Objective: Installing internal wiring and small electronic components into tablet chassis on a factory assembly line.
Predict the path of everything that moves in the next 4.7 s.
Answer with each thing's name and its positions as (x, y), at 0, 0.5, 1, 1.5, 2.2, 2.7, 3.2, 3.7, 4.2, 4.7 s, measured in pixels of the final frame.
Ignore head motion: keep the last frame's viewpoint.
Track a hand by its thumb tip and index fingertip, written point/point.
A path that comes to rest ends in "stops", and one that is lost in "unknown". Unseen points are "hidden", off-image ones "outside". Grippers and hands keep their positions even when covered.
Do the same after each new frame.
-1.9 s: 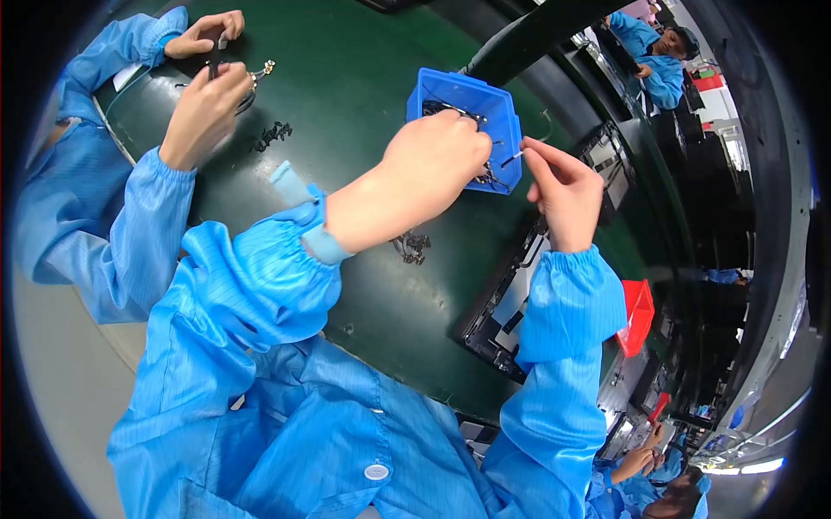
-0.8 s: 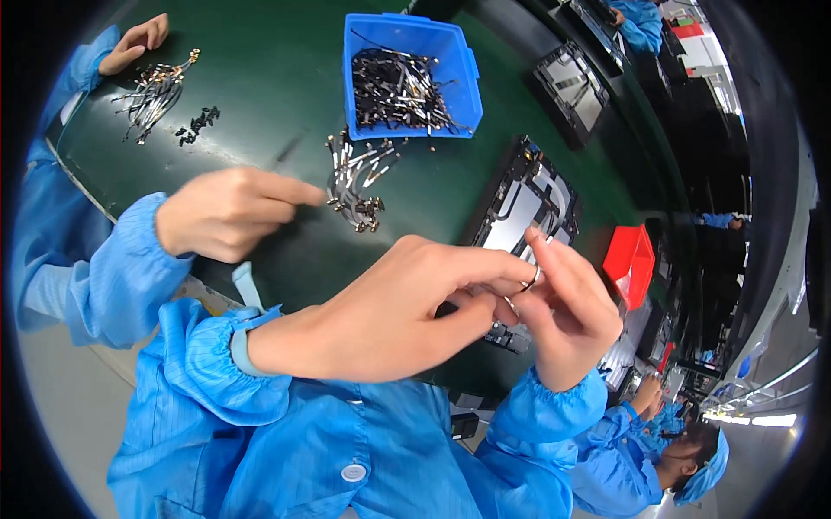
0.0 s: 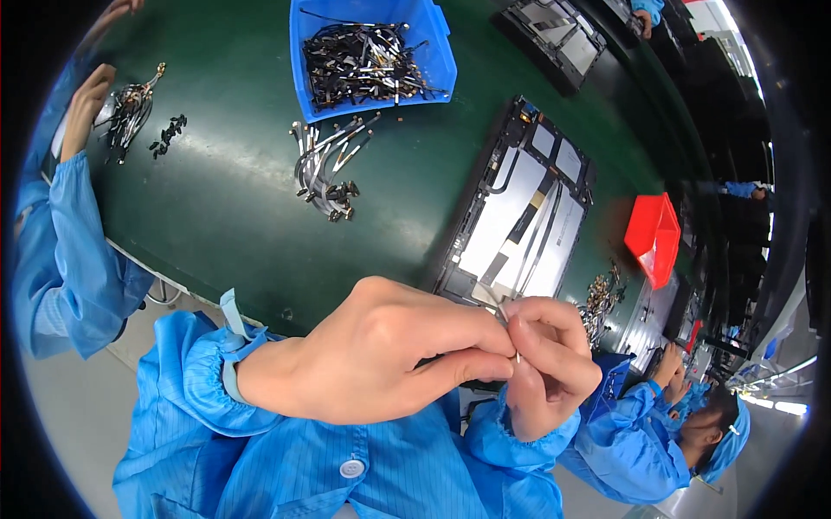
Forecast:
thin black flex cable: (501, 311) (522, 270) (526, 269) (510, 272) (489, 276) (503, 198) (507, 191) (500, 200) (504, 192) (508, 180)
left hand: (486, 366)/(498, 353) (474, 347)/(500, 316) (489, 343)/(519, 310) (458, 323)/(491, 304) (461, 293)/(483, 270) (432, 212)/(458, 192) (437, 222)/(469, 197) (438, 212)/(476, 190) (429, 222)/(457, 203) (462, 236)/(486, 220)
right hand: (493, 348)/(502, 318) (503, 332)/(516, 309) (514, 313)/(534, 297) (680, 241)/(681, 238) (544, 281)/(552, 245) (512, 195)/(507, 185) (496, 201)/(507, 175) (507, 192)/(508, 175) (517, 182)/(519, 171) (518, 173)/(524, 166)

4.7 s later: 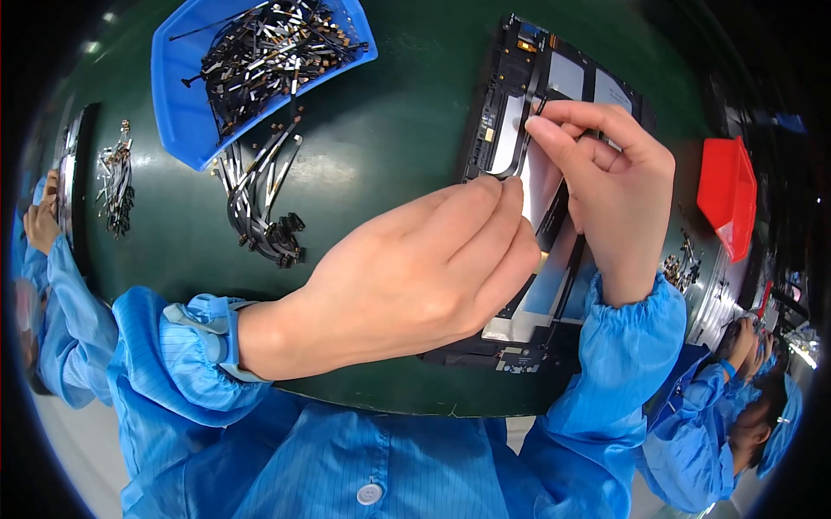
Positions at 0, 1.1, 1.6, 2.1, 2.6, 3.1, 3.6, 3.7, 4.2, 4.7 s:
black tablet chassis with silver panels: (545, 201) (569, 222) outside outside stops
black tablet chassis with silver panels: hidden hidden (731, 83) (682, 61) (662, 57) (690, 226) (562, 202) (559, 204) (610, 244) (597, 200)
small blue bin of cables: hidden hidden (672, 380) (672, 380) (672, 380) (672, 380) (672, 380) (672, 380) (672, 379) (745, 365)
thin black flex cable: (525, 145) (507, 157) hidden hidden hidden hidden hidden hidden hidden hidden
left hand: (464, 247)/(495, 220) (437, 369)/(428, 273) (619, 303)/outside (690, 123)/(652, 67) (662, 48)/(627, 26) (546, 340)/(552, 259) (480, 317)/(465, 253) (482, 320)/(465, 252) (514, 393)/(509, 358) (527, 418)/(527, 403)
right hand: (537, 131)/(545, 118) (611, 256)/(652, 206) (649, 30)/(660, 18) (710, 54)/(709, 52) (708, 91)/(720, 82) unknown

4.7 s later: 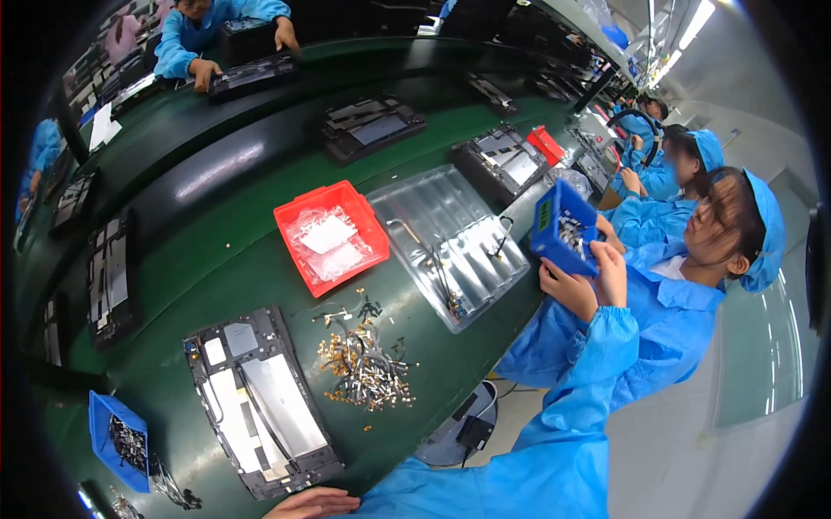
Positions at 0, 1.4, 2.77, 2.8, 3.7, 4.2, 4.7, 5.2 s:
thin black flex cable: hidden hidden hidden hidden (199, 481) (224, 482) (251, 482) (281, 479)
left hand: (323, 509)/(347, 496) (245, 489)/(211, 454) (199, 518)/(190, 513) outside/(193, 514) outside/(224, 510) (294, 503)/(289, 481) (309, 498)/(305, 476) (303, 504)/(294, 492)
right hand: (593, 241)/(588, 242) (370, 386)/(351, 351) (189, 475)/(169, 478) (186, 472)/(167, 475) (226, 498)/(203, 472) (304, 482)/(279, 472) (326, 481)/(309, 472) (306, 484)/(292, 485)

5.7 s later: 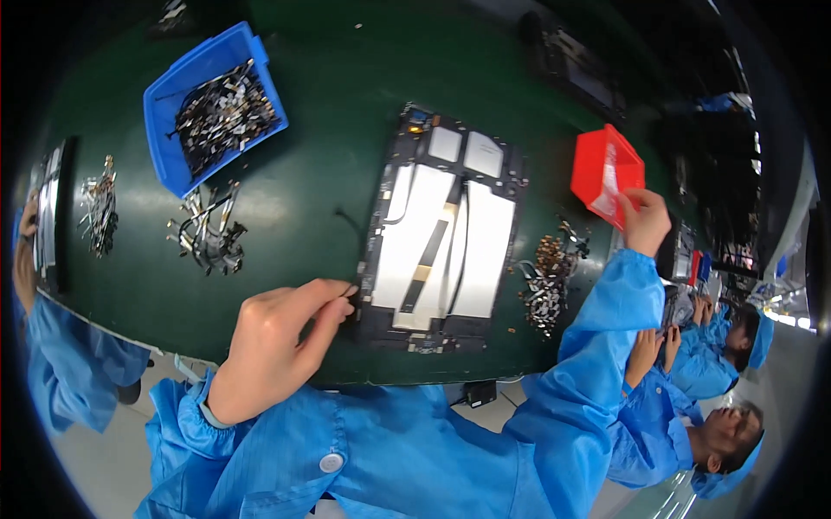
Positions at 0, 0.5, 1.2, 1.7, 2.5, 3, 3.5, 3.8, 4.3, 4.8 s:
black tablet chassis with silver panels: (441, 234) (441, 234) (441, 234) (441, 234) (441, 234) (441, 234) (441, 234) (441, 234) (448, 225) (613, 228)
black tablet chassis with silver panels: (578, 67) (578, 67) (578, 67) (578, 67) (578, 67) (578, 67) (578, 67) (578, 67) (578, 67) (488, 9)
thin black flex cable: (358, 240) (417, 296) (409, 221) (407, 223) (410, 213) (417, 204) (414, 197) (406, 202) (406, 202) hidden
left hand: (342, 305)/(348, 291) (392, 340)/(399, 312) (348, 258)/(363, 232) (352, 262)/(367, 234) (393, 270)/(402, 249) (396, 260)/(399, 248) (391, 256)/(397, 246) (375, 294)/(393, 252) (395, 281)/(369, 195) (447, 8)/outside
right hand: (624, 198)/(632, 189) (436, 293)/(431, 269) (424, 219)/(419, 195) (419, 225)/(423, 189) (426, 216)/(420, 192) (430, 199)/(433, 182) (429, 176)/(453, 138) (489, 209)/(515, 165) (492, 270)/(532, 232) (630, 313)/(672, 285)

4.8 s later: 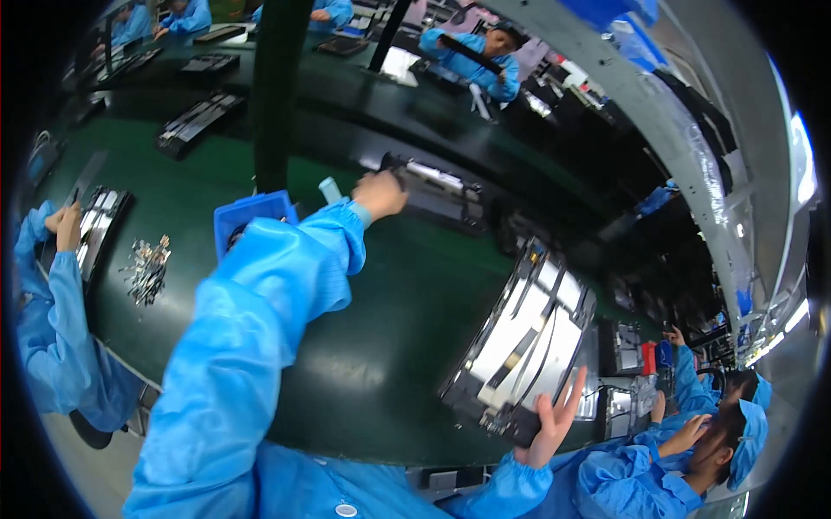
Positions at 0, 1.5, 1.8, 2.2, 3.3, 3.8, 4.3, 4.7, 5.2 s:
black tablet chassis with silver panels: (522, 340) hidden hidden hidden hidden hidden (415, 208) stops
black tablet chassis with silver panels: (435, 192) (385, 296) hidden hidden hidden hidden (386, 302) stops
thin black flex cable: hidden hidden (217, 439) (217, 439) (260, 425) (235, 428) (252, 400) (286, 349) (356, 408)
left hand: (405, 196)/(382, 185) (393, 346)/(381, 339) (420, 433)/(435, 423) (199, 496)/(215, 493) (263, 420)/(263, 420) (218, 429)/(218, 428) (243, 451)/(242, 450) (250, 357)/(248, 362) (281, 406)/(293, 399)
right hand: (543, 394)/(584, 367) (420, 219)/(410, 184) (222, 368)/(181, 359) (245, 400)/(219, 354) (224, 318)/(207, 307) (236, 396)/(206, 350) (258, 409)/(246, 385) (327, 369)/(313, 346) (328, 417)/(330, 417)

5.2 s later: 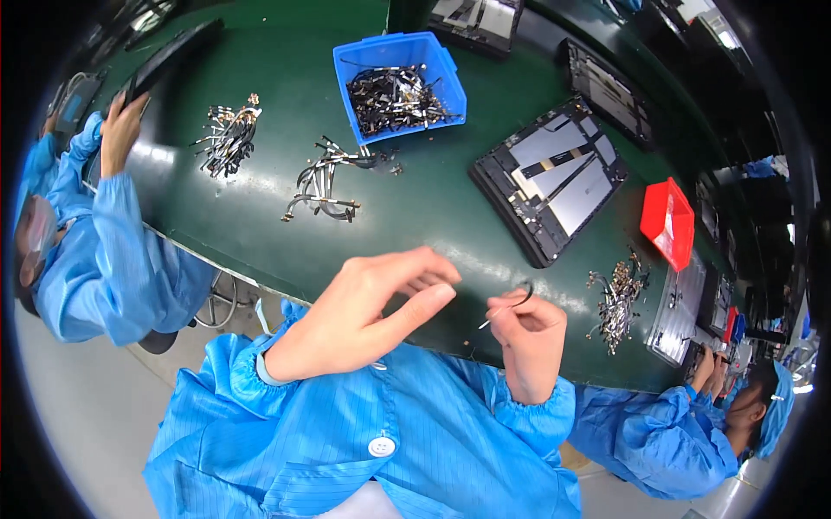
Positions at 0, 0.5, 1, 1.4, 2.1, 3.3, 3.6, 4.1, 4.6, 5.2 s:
black tablet chassis with silver panels: (552, 178) (552, 178) (552, 178) (552, 178) (561, 179) (518, 226) stops
thin black flex cable: (517, 301) (528, 304) (525, 310) hidden hidden (502, 258) (500, 259) (507, 239) stops
left hand: (444, 297)/(454, 287) (504, 316)/(523, 297) (518, 315)/(524, 303) (501, 221)/(501, 218) (488, 207)/(477, 209) (453, 278)/(461, 258) (457, 277)/(465, 263) (482, 294)/(490, 278) (488, 280)/(489, 269) (498, 288)/(490, 280)
right hand: (487, 311)/(490, 311) (509, 308)/(531, 279) (522, 313)/(534, 294) (669, 232)/(665, 228) (561, 221)/(608, 197) (507, 251)/(506, 236) (504, 252)/(504, 232) (510, 232)/(513, 218) (513, 229)/(512, 216) (511, 218)/(517, 212)

